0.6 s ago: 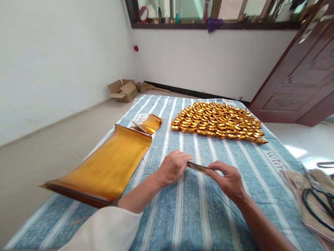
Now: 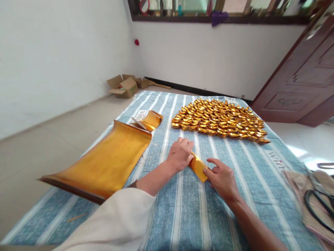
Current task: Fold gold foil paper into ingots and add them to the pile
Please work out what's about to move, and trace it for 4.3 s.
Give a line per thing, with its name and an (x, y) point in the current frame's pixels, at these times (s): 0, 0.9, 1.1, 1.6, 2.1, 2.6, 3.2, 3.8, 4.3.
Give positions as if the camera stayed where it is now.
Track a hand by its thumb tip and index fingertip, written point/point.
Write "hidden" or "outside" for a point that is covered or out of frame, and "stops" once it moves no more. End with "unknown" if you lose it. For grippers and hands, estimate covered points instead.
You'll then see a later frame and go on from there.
small folded gold foil paper: (198, 167) (192, 168) (189, 172) (191, 169) (190, 165) (191, 162) stops
left hand: (192, 155)/(192, 149) (195, 159)/(203, 147) (197, 159)/(207, 155) (191, 158)/(199, 146) (184, 177)/(185, 177) (182, 165)/(182, 172) (180, 165)/(180, 170) stops
right hand: (205, 168)/(205, 162) (195, 176)/(196, 181) (194, 176)/(193, 172) (194, 174)/(192, 171) (195, 173)/(195, 173) (195, 170)/(195, 174) (197, 171)/(188, 167) stops

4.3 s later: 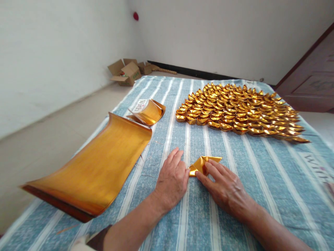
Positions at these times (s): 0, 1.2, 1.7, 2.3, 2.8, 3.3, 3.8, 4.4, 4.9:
left hand: (187, 168)/(186, 174) (187, 169)/(186, 175) (190, 169)/(192, 173) (187, 169)/(192, 169) (187, 171)/(191, 170) stops
right hand: (207, 179)/(196, 173) (206, 179)/(196, 174) (203, 180)/(195, 174) (201, 182)/(196, 172) (202, 182)/(195, 173) (202, 182)/(195, 173) (201, 183)/(196, 173) (202, 183)/(195, 173) (201, 188)/(195, 175)

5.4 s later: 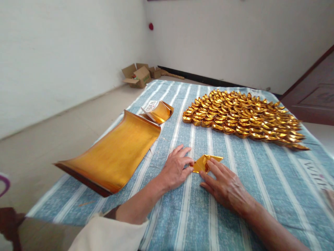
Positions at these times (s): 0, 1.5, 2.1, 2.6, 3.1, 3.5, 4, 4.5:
left hand: (191, 169)/(194, 167) (185, 171)/(188, 168) (194, 169)/(192, 159) (194, 174)/(193, 157) (194, 169)/(194, 164) (192, 167)/(191, 165) (195, 166)/(195, 165) (194, 165)/(192, 169)
right hand: (203, 182)/(200, 173) (206, 180)/(201, 174) (204, 180)/(200, 174) (207, 181)/(202, 177) (214, 161)/(205, 162) (211, 157)/(210, 152) (214, 160)/(213, 159) (213, 171)/(211, 176)

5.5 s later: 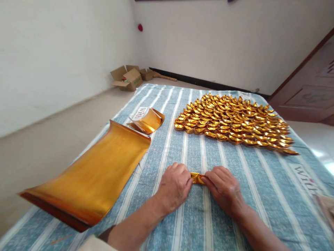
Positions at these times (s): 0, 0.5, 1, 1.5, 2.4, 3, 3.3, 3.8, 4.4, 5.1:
left hand: (191, 178)/(188, 183) (192, 178)/(189, 183) (192, 177)/(189, 184) (192, 178)/(189, 185) (210, 215)/(207, 194) (212, 216)/(207, 192) (212, 217)/(207, 193) (207, 213)/(207, 191) (192, 178)/(193, 178) (191, 182)/(190, 181)

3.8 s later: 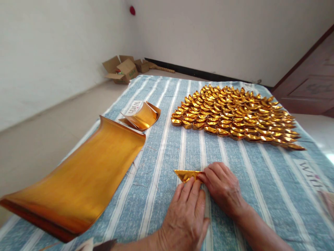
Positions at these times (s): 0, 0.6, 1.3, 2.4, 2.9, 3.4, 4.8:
left hand: (207, 215)/(206, 191) (191, 178)/(191, 178) (190, 181)/(188, 180) (186, 173)/(181, 164) (185, 171)/(180, 164) (185, 171)/(181, 165) (188, 182)/(187, 170)
right hand: (201, 175)/(203, 180) (200, 175)/(203, 177) (200, 176)/(202, 179) (196, 173)/(200, 176) stops

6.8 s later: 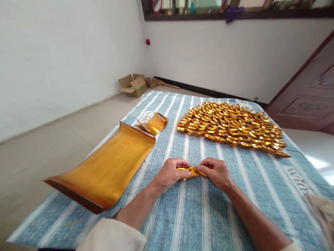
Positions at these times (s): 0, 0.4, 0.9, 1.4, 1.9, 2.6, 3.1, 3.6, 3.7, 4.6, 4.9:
small folded gold foil paper: (193, 172) (194, 171) (194, 171) (194, 171) (194, 170) (193, 170) (189, 166) (188, 165) (188, 165) (188, 163) (188, 159)
left hand: (192, 175)/(192, 170) (193, 176)/(193, 172) (192, 176)/(192, 171) (192, 176)/(192, 171) (191, 176)/(193, 170) (189, 170)/(191, 167) (187, 164)/(186, 160) (186, 163)/(186, 159) (186, 163)/(186, 159) (183, 157)/(184, 157) (175, 152)/(174, 155)

